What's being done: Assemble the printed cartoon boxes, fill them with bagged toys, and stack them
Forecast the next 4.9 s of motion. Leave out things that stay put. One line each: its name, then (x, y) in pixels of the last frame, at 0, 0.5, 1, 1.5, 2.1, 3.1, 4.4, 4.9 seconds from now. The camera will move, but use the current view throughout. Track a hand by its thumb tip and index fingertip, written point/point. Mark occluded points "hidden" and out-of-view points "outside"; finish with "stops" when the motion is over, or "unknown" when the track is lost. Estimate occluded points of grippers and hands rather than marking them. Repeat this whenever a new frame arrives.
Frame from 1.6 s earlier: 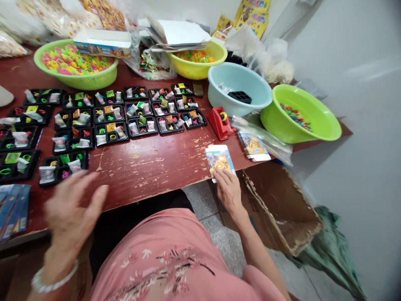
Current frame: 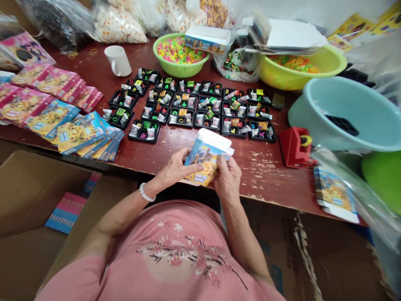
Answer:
blue cartoon box: (207, 159) (205, 158) (204, 159) (207, 166) (207, 197) (207, 202) (212, 205) (214, 202)
left hand: (206, 167)/(201, 158) (203, 163)/(200, 161) (204, 161)/(200, 163) (199, 162)/(196, 155) (201, 177)/(201, 180) (206, 181)/(201, 180) (203, 187)/(203, 188) (204, 186)/(206, 186)
right hand: (219, 156)/(213, 155) (225, 153)/(218, 151) (223, 158)/(218, 156) (223, 164)/(225, 150) (220, 183)/(219, 186) (216, 187)/(220, 191) (309, 163)/(304, 162) (313, 156)/(318, 159)

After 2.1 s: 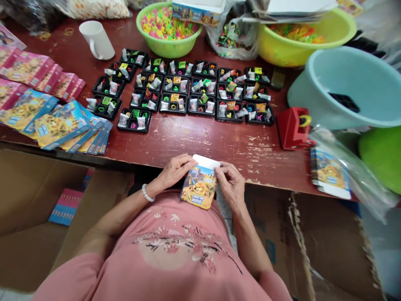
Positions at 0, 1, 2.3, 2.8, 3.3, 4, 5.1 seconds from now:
blue cartoon box: (200, 184) (199, 190) (200, 192) (201, 191) (199, 189) (197, 186) (181, 152)
left hand: (196, 164)/(196, 167) (201, 168)/(196, 167) (198, 175)/(198, 176) (199, 173)/(201, 173) (196, 173)/(198, 171) (193, 182)/(204, 178) (170, 163)/(175, 144)
right hand: (216, 169)/(215, 173) (211, 173)/(216, 177) (307, 143)/(302, 143) (311, 136)/(317, 139) (286, 151)/(287, 157) (202, 178)/(214, 177) (200, 155)/(191, 154)

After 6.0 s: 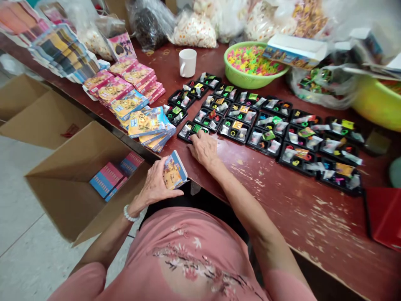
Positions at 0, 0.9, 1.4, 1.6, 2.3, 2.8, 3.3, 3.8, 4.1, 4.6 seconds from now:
blue cartoon box: (174, 171) (212, 168) (215, 159) (215, 160) (215, 162) (217, 164) (221, 167) (225, 176) (224, 201) (218, 214)
black tray of bagged toys: (191, 133) (246, 166) (243, 165) (238, 168) (232, 170) (235, 172) (239, 173) (229, 174) hidden hidden
left hand: (183, 191)/(170, 156) (208, 191)/(217, 154) (212, 182)/(218, 146) (211, 181)/(221, 145) (208, 179)/(220, 150) (211, 181)/(223, 151) (216, 185)/(227, 157) (226, 180)/(229, 167) (225, 206)/(217, 177) (211, 202)/(206, 197)
right hand: (190, 143)/(192, 141) (240, 178)/(259, 158) (235, 179)/(255, 154) (230, 184)/(244, 157) (225, 184)/(233, 157) (222, 185)/(236, 152) (232, 175)/(235, 174) (252, 182)/(247, 176) (237, 201)/(248, 190) (236, 207)/(234, 207)

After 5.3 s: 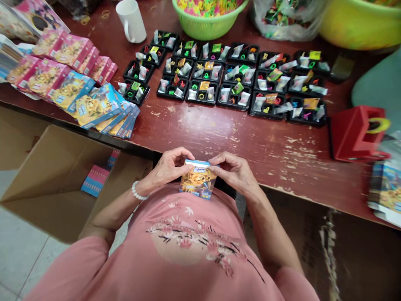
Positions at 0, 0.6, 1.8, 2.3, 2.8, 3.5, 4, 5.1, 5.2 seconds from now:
blue cartoon box: (198, 179) (199, 180) (202, 145) (204, 140) (207, 139) (218, 136) (221, 141) (185, 141) (182, 138)
left hand: (195, 167)/(193, 161) (196, 163)/(192, 164) (200, 140)/(199, 137) (201, 136)/(202, 132) (202, 133)/(204, 130) (212, 135)/(217, 125) (214, 143)/(226, 139) (188, 156)/(187, 127) (185, 153)/(182, 125)
right hand: (207, 168)/(211, 166) (211, 168)/(211, 167) (387, 139)/(378, 134) unknown

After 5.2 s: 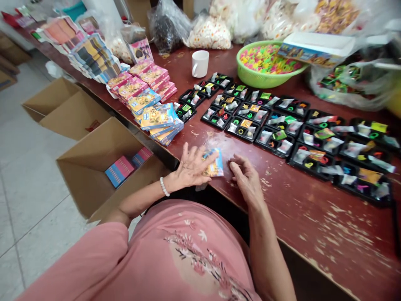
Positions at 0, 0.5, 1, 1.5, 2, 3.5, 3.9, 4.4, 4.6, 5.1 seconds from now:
blue cartoon box: (211, 163) (180, 147) stops
blue cartoon box: hidden hidden outside outside (275, 200) (257, 204) (250, 209) (243, 219) (237, 221) (240, 222)
left hand: (209, 178)/(216, 152) (210, 147)/(217, 130) (228, 172)/(236, 158) (236, 186)/(244, 175) (254, 200)/(269, 213) (245, 187)/(241, 181) (236, 199)/(232, 175) (233, 196)/(236, 185) (232, 201)/(231, 201) (240, 200)/(233, 201)
right hand: (230, 162)/(231, 156) (229, 168)/(228, 164) outside (341, 300)/outside (232, 237)/(247, 210) (272, 199)/(256, 194) (261, 206)/(264, 197) (256, 209)/(255, 207) (249, 214)/(247, 215) (249, 209)/(252, 215)

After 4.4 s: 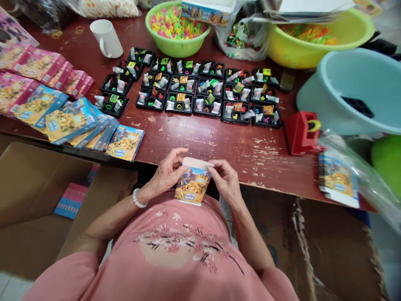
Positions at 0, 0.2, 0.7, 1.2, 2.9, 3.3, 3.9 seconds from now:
left hand: (188, 165)/(189, 155) (188, 170)/(189, 171) (193, 166)/(190, 169) (192, 168)/(190, 174) (191, 170)/(189, 172) (189, 170)/(187, 170) (189, 174)/(192, 175)
right hand: (208, 166)/(209, 165) (204, 173)/(205, 174) (203, 169)/(207, 173) (208, 174)/(204, 175) (323, 144)/(328, 148) (282, 154)/(280, 159) (197, 174)/(208, 168)

